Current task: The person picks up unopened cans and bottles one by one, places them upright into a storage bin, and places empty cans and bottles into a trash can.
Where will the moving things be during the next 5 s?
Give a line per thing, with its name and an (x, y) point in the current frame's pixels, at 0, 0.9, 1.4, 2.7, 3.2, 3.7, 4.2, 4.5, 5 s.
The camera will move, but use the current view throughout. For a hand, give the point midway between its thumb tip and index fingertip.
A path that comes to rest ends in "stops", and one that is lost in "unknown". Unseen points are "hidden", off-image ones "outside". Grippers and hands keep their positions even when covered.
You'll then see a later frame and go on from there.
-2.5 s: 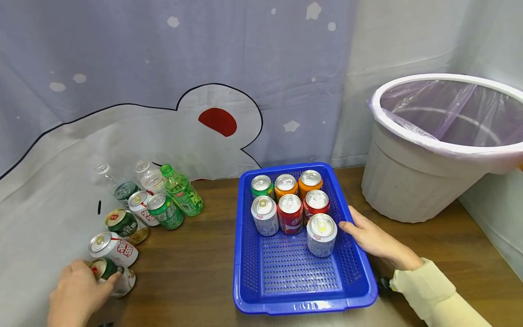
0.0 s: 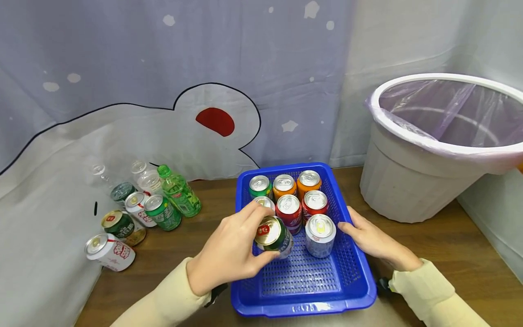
dark green and white can with gold rim: (275, 237) (296, 242) (293, 247) (294, 246) (291, 240) stops
left hand: (277, 233) (296, 239) (296, 236) (296, 230) (282, 231) (250, 218) (186, 214) (155, 220) (118, 233)

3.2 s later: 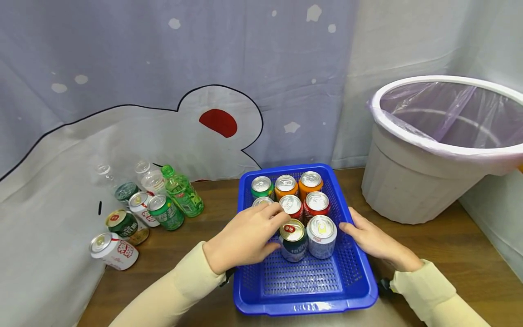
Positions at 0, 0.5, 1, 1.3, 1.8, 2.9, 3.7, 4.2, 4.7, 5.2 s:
white and red soda can: (115, 252) (115, 252) (115, 252) (115, 252) (115, 252) (119, 249) (121, 254) (133, 247) (169, 237) (218, 229)
left hand: (284, 231) (252, 218) (189, 214) (158, 220) (122, 232) (112, 243) (114, 248) (129, 243) (167, 233) (216, 227)

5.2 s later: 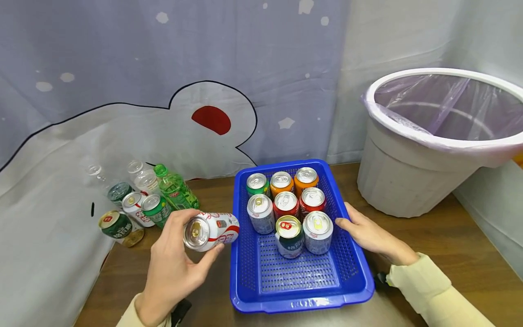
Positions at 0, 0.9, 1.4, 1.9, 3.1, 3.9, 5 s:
white and red soda can: (212, 231) (258, 240) (262, 237) stops
left hand: (212, 226) (260, 236) (265, 234) (266, 233) (237, 204) (156, 195) (158, 203)

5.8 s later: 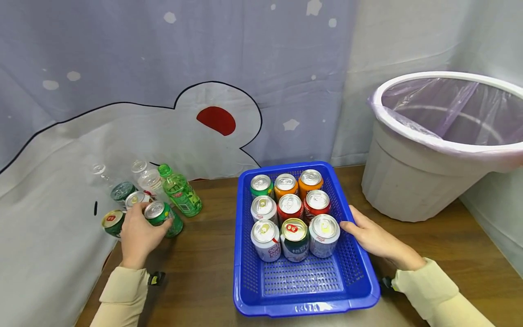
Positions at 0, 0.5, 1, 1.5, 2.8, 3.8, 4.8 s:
green Sprite can: (164, 219) (166, 228) (183, 236) (226, 249) (332, 268) (336, 266) (336, 266)
left hand: (161, 211) (164, 221) (184, 230) (227, 243) (332, 265) stops

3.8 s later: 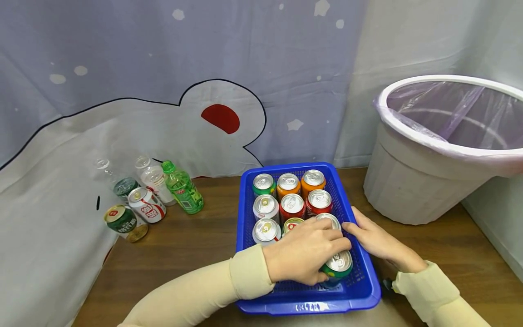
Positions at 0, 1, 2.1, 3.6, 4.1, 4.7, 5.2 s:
dark green and gold can: (126, 223) (126, 223) (126, 223) (129, 222) (127, 221) (128, 226) (136, 228)
left hand: (336, 261) (336, 262) (251, 224) (121, 208) (125, 214) (126, 218) (136, 220)

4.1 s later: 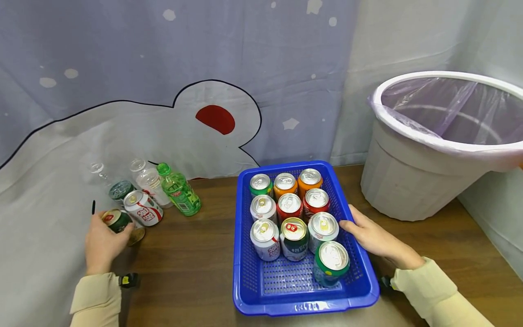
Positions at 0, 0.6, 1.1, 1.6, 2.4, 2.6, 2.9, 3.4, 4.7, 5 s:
dark green and gold can: (123, 225) (124, 230) (132, 232) (168, 232) (267, 263) (284, 268) (300, 273) (298, 278) (300, 285) (300, 285)
left hand: (121, 218) (122, 222) (132, 224) (170, 226) (274, 261) (292, 266) (304, 273) (301, 279) (307, 264) (307, 261)

